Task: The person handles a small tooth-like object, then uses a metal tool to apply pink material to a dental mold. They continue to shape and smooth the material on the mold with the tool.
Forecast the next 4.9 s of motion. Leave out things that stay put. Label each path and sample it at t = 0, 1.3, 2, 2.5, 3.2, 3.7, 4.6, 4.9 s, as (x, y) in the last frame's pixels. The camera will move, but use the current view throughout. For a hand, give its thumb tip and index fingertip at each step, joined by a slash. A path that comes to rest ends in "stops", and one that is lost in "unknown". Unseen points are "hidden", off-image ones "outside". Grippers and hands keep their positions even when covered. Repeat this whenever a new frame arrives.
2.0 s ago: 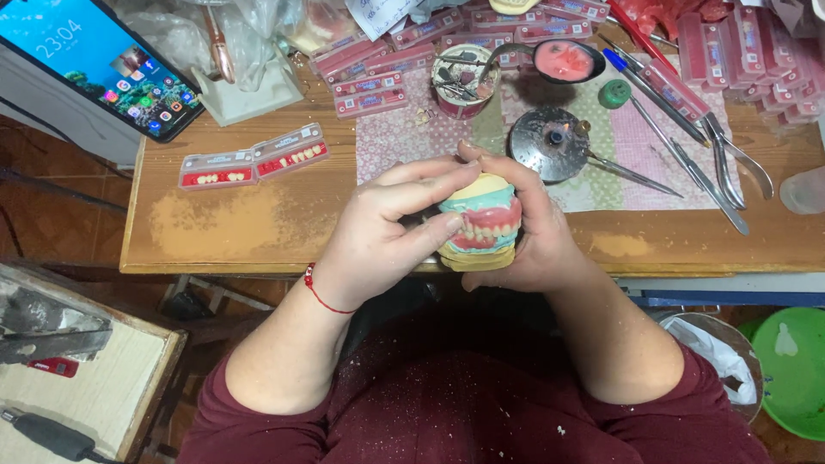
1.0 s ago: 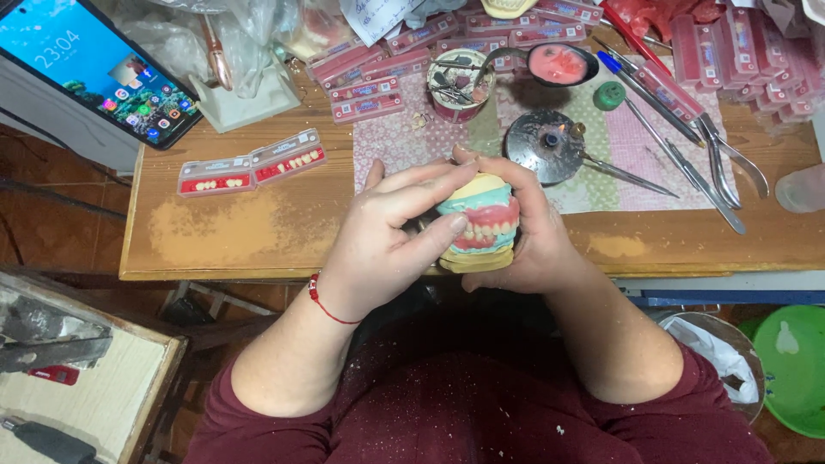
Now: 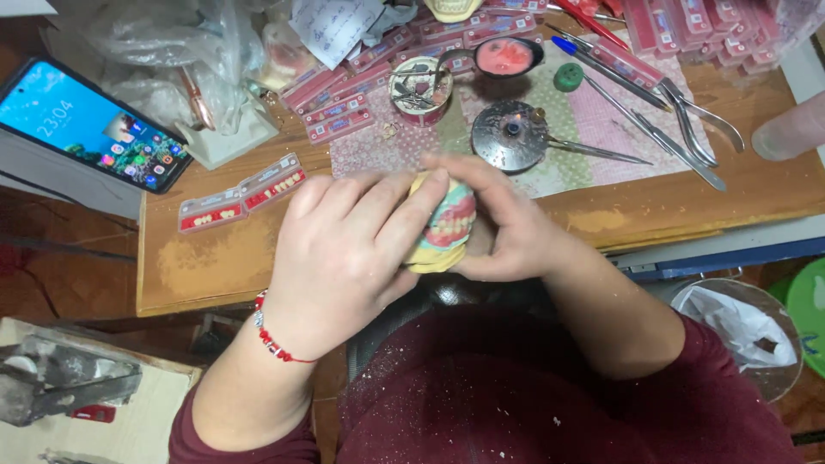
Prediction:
dental mold on brass articulator: (441, 222) (419, 176) (430, 182) (431, 184) (429, 185) (430, 185) (424, 184) (423, 185)
metal wax spatula: (593, 151) (602, 148) (589, 129) (589, 128) (586, 81) (582, 82) (584, 122) (583, 120)
left hand: (414, 266)/(439, 172) (454, 220)/(381, 141) (454, 223)/(400, 144) (455, 225)/(405, 144) (455, 226)/(406, 143) (456, 228)/(406, 143) (452, 228)/(398, 146) (453, 225)/(396, 145)
right hand: (443, 262)/(442, 166) (625, 162)/(614, 158) (602, 119)/(579, 120) (613, 123)/(591, 118) (596, 84)/(586, 71) (602, 78)/(582, 72) (614, 115)/(594, 112) (616, 113)/(597, 109)

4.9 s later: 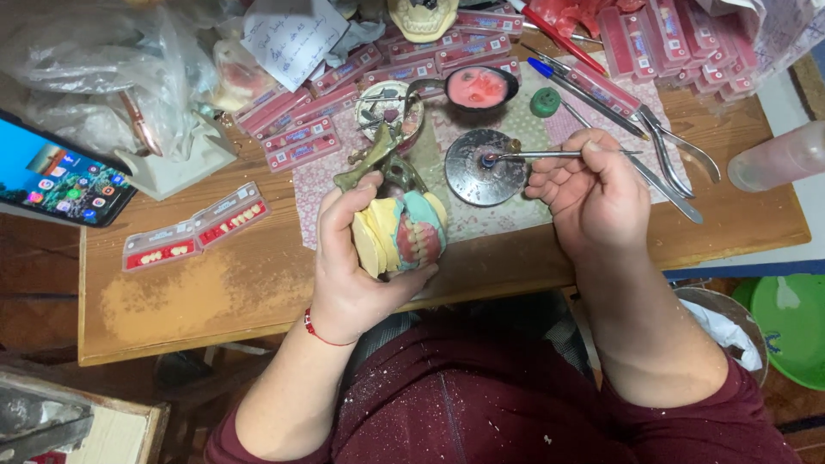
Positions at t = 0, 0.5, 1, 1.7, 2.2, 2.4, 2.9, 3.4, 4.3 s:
metal wax spatula: (562, 155) (522, 213) (516, 221) (514, 248) (523, 258) (528, 256) (563, 168) (569, 168) (575, 173)
right hand: (594, 149)/(576, 144) (551, 201)/(530, 205) (557, 218)/(533, 216) (533, 253)/(524, 248) (540, 266)/(520, 255) (552, 266)/(524, 253) (578, 153)/(555, 157) (582, 153)/(558, 155) (586, 158)/(564, 159)

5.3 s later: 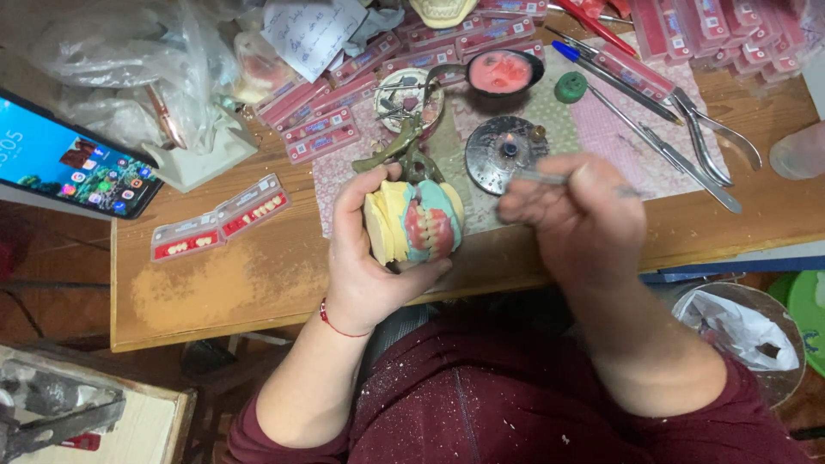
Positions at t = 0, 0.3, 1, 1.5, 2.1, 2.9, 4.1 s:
metal wax spatula: (572, 183) (530, 223) (534, 239) (530, 243) (528, 237) (536, 218) (523, 217)
right hand: (583, 179)/(551, 171) (540, 218)/(512, 224) (537, 232)/(508, 238) (531, 240)/(505, 246) (529, 237)/(502, 241) (533, 217)/(502, 218) (540, 209)/(504, 213)

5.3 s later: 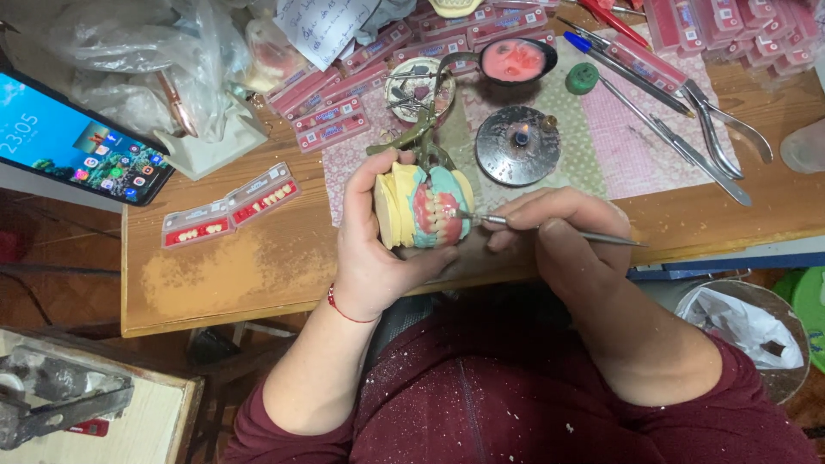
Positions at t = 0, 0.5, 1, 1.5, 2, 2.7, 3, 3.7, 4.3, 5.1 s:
metal wax spatula: (549, 229) (626, 80) (606, 81) (608, 109) (605, 130) (558, 210) (552, 224) (551, 209) (551, 208) (538, 199)
right hand: (551, 227)/(518, 228) (628, 63)/(602, 66) (613, 65)/(583, 67) (630, 93)/(594, 97) (629, 117)/(597, 117) (578, 202)/(546, 212) (565, 222)/(533, 229) (569, 203)/(532, 202) (569, 202)/(537, 206) (563, 192)/(529, 193)

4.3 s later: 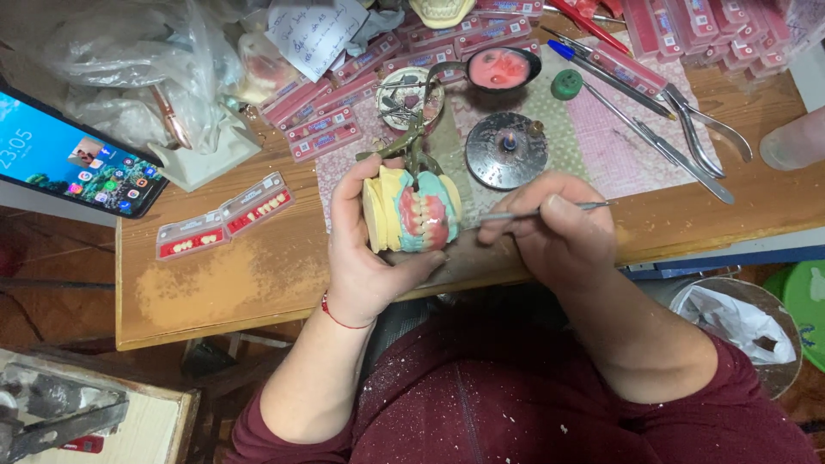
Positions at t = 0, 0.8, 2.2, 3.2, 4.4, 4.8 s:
dental mold on brass articulator: (410, 208) (410, 209) (404, 209) (395, 203) (466, 279) (464, 280)
metal wax spatula: (531, 213) (520, 205) (518, 227) hidden (595, 182) (595, 182)
left hand: (444, 260)/(375, 164) (442, 263)/(375, 164) (434, 259)/(368, 164) (427, 258)/(346, 170) (433, 326)/(344, 249) (461, 367)/(401, 326)
right hand: (551, 206)/(521, 211) (546, 197)/(514, 200) (545, 219)/(518, 221) (596, 179)/(591, 156) (478, 312)/(448, 218) (481, 313)/(432, 227)

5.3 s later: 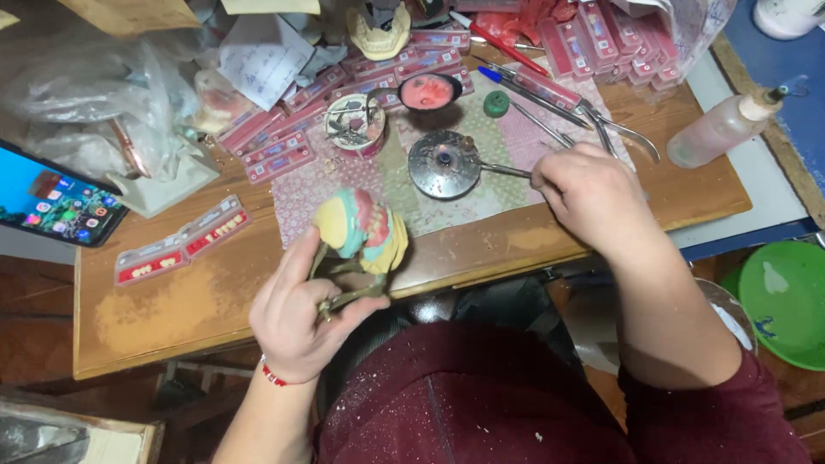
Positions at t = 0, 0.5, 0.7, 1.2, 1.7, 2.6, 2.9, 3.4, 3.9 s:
dental mold on brass articulator: (360, 235) (372, 218) (372, 208) stops
metal wax spatula: (531, 177) (548, 163) (521, 159) stops
left hand: (385, 301)/(328, 293) (400, 292)/(340, 276) (406, 282)/(342, 270) (397, 275)/(343, 268) (397, 274)/(350, 265) stops
right hand: (543, 186)/(541, 183) (530, 158)/(526, 146) (533, 145)/(512, 151) (532, 152)/(512, 156) stops

